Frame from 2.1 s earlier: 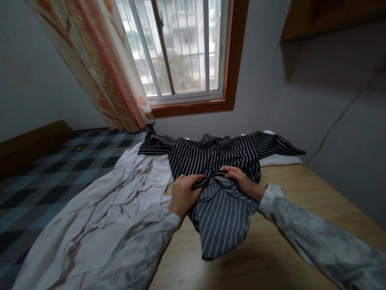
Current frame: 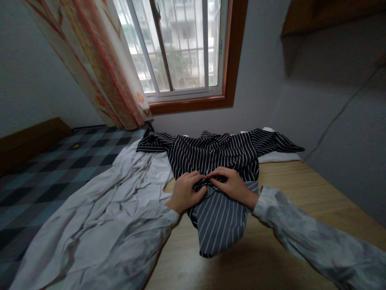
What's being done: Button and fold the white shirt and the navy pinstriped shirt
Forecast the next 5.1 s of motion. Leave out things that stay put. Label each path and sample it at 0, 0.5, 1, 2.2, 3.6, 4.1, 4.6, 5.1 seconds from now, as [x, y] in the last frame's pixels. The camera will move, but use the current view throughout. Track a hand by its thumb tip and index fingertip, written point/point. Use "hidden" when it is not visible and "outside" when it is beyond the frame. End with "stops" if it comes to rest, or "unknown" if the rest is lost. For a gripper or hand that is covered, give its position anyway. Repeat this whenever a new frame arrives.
left hand: [204, 185]/[208, 180] [204, 179]/[207, 180] [204, 181]/[207, 180] [208, 182]/[208, 178] [168, 149]/[161, 146] [153, 138]/[150, 141] [165, 142]/[158, 136] [203, 180]/[204, 174]
right hand: [210, 180]/[207, 178] [209, 181]/[207, 177] [209, 182]/[207, 180] [211, 181]/[206, 180] [262, 146]/[269, 141] [272, 124]/[272, 125] unknown

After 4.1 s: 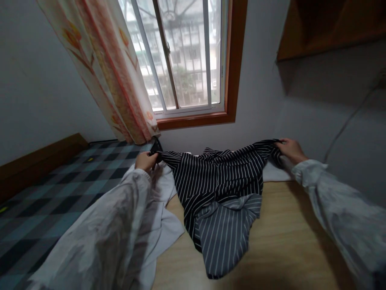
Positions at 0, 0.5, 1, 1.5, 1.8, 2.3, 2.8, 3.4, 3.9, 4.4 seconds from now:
navy pinstriped shirt: [218, 190] [220, 181] [220, 179] [218, 181] [219, 181] [218, 182] [217, 183] [215, 179] [217, 182] [216, 176]
left hand: [160, 155]/[157, 157] [170, 159]/[165, 153] [205, 198]/[206, 192] [201, 198]/[201, 195] [201, 199]/[201, 198] [205, 202]/[202, 198] [205, 202]/[203, 202] [182, 186]/[184, 187] [194, 200]/[194, 196] [169, 183]/[170, 184]

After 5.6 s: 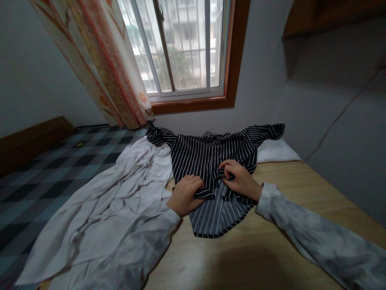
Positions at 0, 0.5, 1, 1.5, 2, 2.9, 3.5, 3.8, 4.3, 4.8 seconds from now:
left hand: [205, 195]/[204, 191] [209, 197]/[207, 191] [207, 192]/[206, 188] [207, 194]/[208, 189] [209, 193]/[210, 188] [207, 189]/[208, 186] [207, 187]/[208, 185] [207, 187]/[207, 185] [208, 190]/[211, 186] [210, 189]/[210, 187]
right hand: [223, 177]/[228, 179] [220, 174]/[220, 173] [213, 185]/[214, 184] [214, 183]/[212, 182] [212, 184]/[211, 185] [213, 187]/[210, 187] [211, 186]/[208, 184] [211, 187]/[211, 184] stops

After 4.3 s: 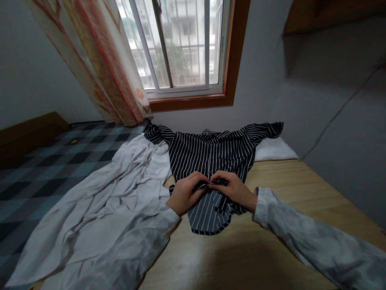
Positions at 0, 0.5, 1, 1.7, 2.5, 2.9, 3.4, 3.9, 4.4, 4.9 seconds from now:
left hand: [206, 188]/[209, 184] [208, 187]/[208, 185] [209, 187]/[206, 185] [207, 186]/[209, 183] [206, 179]/[208, 185] [210, 187]/[208, 186] [207, 188]/[207, 186] [207, 186]/[207, 183] [208, 182]/[210, 183] [208, 183]/[209, 181]

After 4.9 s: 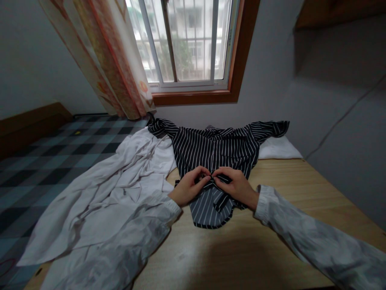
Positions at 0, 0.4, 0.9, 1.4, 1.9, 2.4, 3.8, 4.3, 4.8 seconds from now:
navy pinstriped shirt: [216, 161] [216, 161] [216, 162] [217, 167] [217, 167] [217, 167] hidden [216, 173] [213, 174]
left hand: [211, 178]/[211, 177] [210, 177]/[212, 177] [202, 171]/[202, 169] [202, 188]/[205, 184] [206, 188]/[199, 197] [192, 170]/[192, 172] unknown
right hand: [216, 179]/[212, 177] [216, 180]/[212, 178] [224, 178]/[219, 175] [253, 183]/[250, 183] [238, 204]/[235, 191] [255, 163]/[251, 155] unknown

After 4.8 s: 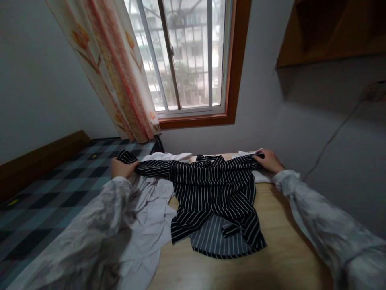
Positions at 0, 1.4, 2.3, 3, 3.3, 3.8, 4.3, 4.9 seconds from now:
navy pinstriped shirt: [214, 196] [214, 198] [213, 199] [214, 198] [213, 196] [213, 190] [214, 190] [214, 185]
right hand: [254, 157]/[256, 154] [222, 159]/[224, 160] [225, 156]/[222, 157] [226, 155]/[225, 152] [240, 163]/[241, 160] [244, 149]/[244, 143] [244, 186]/[242, 178] [250, 213]/[247, 201]

